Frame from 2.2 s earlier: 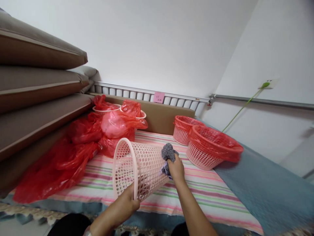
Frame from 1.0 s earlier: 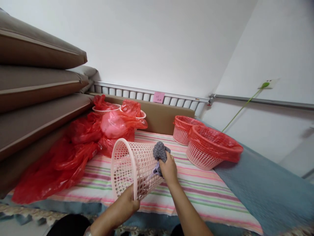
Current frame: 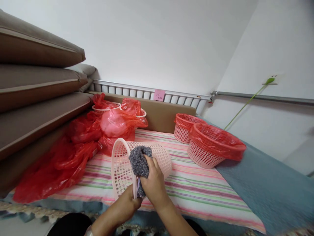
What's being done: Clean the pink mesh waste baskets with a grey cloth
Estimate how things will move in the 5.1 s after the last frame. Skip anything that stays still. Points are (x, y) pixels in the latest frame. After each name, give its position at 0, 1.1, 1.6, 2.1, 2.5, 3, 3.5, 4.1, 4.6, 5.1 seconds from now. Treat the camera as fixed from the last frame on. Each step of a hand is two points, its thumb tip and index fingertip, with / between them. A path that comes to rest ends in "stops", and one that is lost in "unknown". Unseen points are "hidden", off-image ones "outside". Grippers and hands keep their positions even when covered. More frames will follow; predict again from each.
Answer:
grey cloth: (140, 164) (138, 167) (169, 156) (163, 156) (138, 162) (171, 157) (153, 156) (153, 154) (171, 156) (169, 156)
left hand: (147, 197)/(153, 187) (138, 206)/(149, 187) (136, 212)/(149, 183) (147, 193)/(152, 170) (143, 198)/(149, 180) (139, 209)/(151, 179) (138, 206)/(151, 177) (136, 209)/(151, 181) (138, 212)/(151, 181) (149, 200)/(153, 174)
right hand: (144, 174)/(142, 154) (139, 177)/(140, 157) (170, 159)/(172, 153) (163, 160)/(165, 152) (142, 170)/(141, 152) (173, 158)/(175, 154) (154, 162)/(156, 151) (155, 160)/(157, 149) (171, 156)/(172, 153) (169, 159)/(172, 154)

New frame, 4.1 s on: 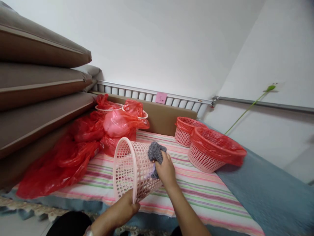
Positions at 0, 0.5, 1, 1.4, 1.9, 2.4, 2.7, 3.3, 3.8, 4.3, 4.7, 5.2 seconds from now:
grey cloth: (156, 156) (173, 159) (170, 159) (151, 161) (154, 157) (163, 157) (164, 157) (151, 159) (165, 158) (163, 158) (146, 160) (170, 158)
left hand: (139, 209)/(154, 182) (140, 212)/(153, 182) (153, 200)/(156, 176) (151, 201)/(155, 177) (149, 206)/(155, 182) (145, 208)/(152, 180) (146, 209)/(153, 180) (146, 207)/(154, 181) (145, 206)/(153, 181) (144, 207)/(153, 183) (143, 205)/(151, 184) (155, 195)/(158, 175)
right hand: (158, 162)/(159, 151) (173, 159)/(174, 156) (171, 162)/(173, 157) (153, 167)/(154, 154) (156, 163)/(157, 152) (164, 161)/(166, 153) (164, 161)/(166, 153) (154, 165)/(154, 152) (166, 161)/(168, 154) (162, 163)/(164, 154) (150, 166)/(150, 151) (171, 162)/(173, 157)

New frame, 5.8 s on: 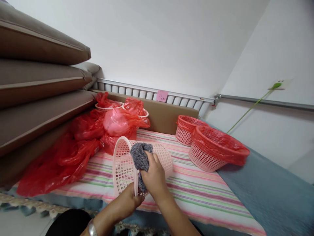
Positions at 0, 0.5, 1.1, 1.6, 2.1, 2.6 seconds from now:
grey cloth: (140, 161) (171, 157) (168, 157) (142, 163) (165, 157) (151, 159)
left hand: (148, 197)/(155, 181) (141, 208)/(153, 183) (139, 209)/(154, 183) (141, 203)/(150, 184) (141, 206)/(153, 183) (143, 194)/(155, 175)
right hand: (144, 169)/(143, 151) (173, 160)/(174, 155) (170, 161)/(172, 154) (143, 171)/(145, 154) (165, 161)/(168, 155) (152, 166)/(155, 153)

